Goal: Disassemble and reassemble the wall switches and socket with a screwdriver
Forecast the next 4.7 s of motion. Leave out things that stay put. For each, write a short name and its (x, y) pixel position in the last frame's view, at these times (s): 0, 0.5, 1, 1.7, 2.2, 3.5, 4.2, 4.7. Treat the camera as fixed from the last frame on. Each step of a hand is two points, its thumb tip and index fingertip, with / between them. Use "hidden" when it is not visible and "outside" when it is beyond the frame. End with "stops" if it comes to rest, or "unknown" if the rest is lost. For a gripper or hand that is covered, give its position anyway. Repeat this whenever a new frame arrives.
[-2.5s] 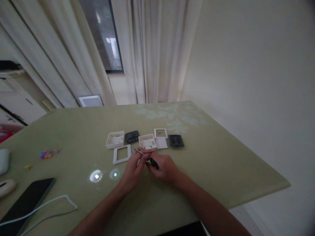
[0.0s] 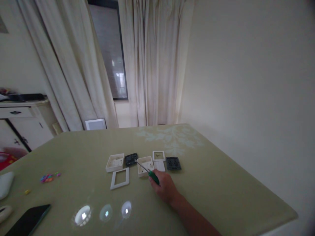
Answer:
green-handled screwdriver: (150, 172) (149, 173) (153, 170) (183, 148) (181, 157) stops
right hand: (150, 179)/(151, 180) (150, 178)/(151, 180) (152, 173)/(154, 179) (180, 149)/(182, 152) (182, 154)/(184, 156) (143, 218)/(149, 195) (143, 215)/(149, 195) (143, 214)/(149, 195)

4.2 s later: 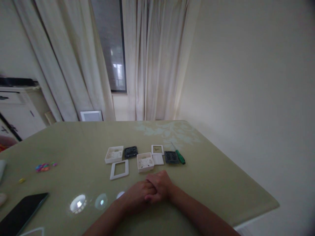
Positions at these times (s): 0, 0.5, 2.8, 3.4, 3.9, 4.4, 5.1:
white square mounting box: (145, 162) (145, 162) (145, 162) (145, 162) (145, 162) (151, 183) (160, 198)
left hand: (152, 196)/(158, 201) (154, 205)/(153, 204) unknown

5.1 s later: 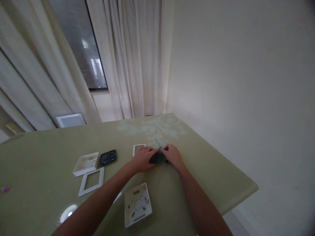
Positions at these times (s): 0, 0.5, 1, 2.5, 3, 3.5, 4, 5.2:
green-handled screwdriver: (162, 153) (162, 151) (161, 150) (159, 140) (158, 141) (144, 150) (143, 151) (145, 159)
white square mounting box: (137, 205) (137, 205) (140, 204) (141, 193) stops
black square switch module: (156, 157) (146, 177) (139, 201) (141, 191) stops
left hand: (154, 166)/(159, 152) (146, 189)/(150, 168) (139, 218)/(144, 190) (144, 150)/(143, 146) (140, 155)/(142, 157) (132, 183)/(135, 184) (131, 191)/(135, 194) (132, 193)/(131, 197)
right hand: (161, 149)/(163, 148) (161, 150)/(163, 148) (161, 149)/(163, 149) (160, 139)/(159, 145) (159, 139)/(159, 147) (145, 150)/(147, 154) (145, 151)/(147, 155) (140, 167)/(146, 166)

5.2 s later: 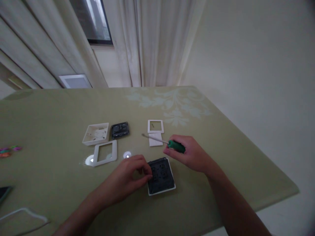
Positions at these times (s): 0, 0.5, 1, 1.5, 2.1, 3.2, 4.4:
green-handled screwdriver: (167, 143) (180, 167) (174, 183) (177, 181) (176, 178) (174, 180) (186, 174)
small metal screw: hidden (151, 178) (151, 176) (152, 177) (152, 177) (155, 178) (159, 177)
left hand: (150, 175)/(150, 179) (151, 192)/(152, 159) (151, 194)/(155, 162) (152, 194)/(154, 162) (151, 192)/(154, 161) (154, 193)/(155, 163) (155, 196)/(151, 160)
right hand: (162, 152)/(167, 150) (171, 180)/(166, 151) (172, 195)/(160, 161) (172, 192)/(162, 158) (172, 191)/(162, 156) (171, 191)/(162, 158) (178, 198)/(164, 155)

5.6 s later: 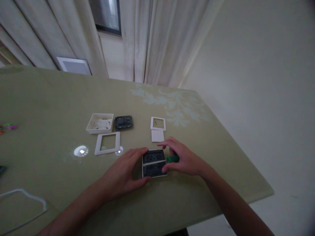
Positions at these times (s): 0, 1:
green-handled screwdriver: (165, 161) (162, 129)
left hand: (147, 176)/(150, 151) (143, 181)/(148, 152)
right hand: (161, 171)/(157, 146) (155, 124)/(161, 111)

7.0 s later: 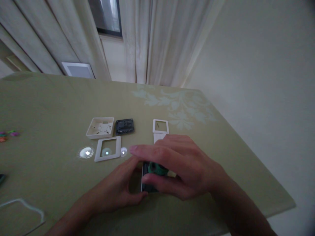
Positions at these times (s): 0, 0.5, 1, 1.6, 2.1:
right hand: (148, 178)/(136, 150) (151, 181)/(135, 155) (147, 181)/(138, 152) (143, 184)/(142, 159) (146, 183)/(143, 159)

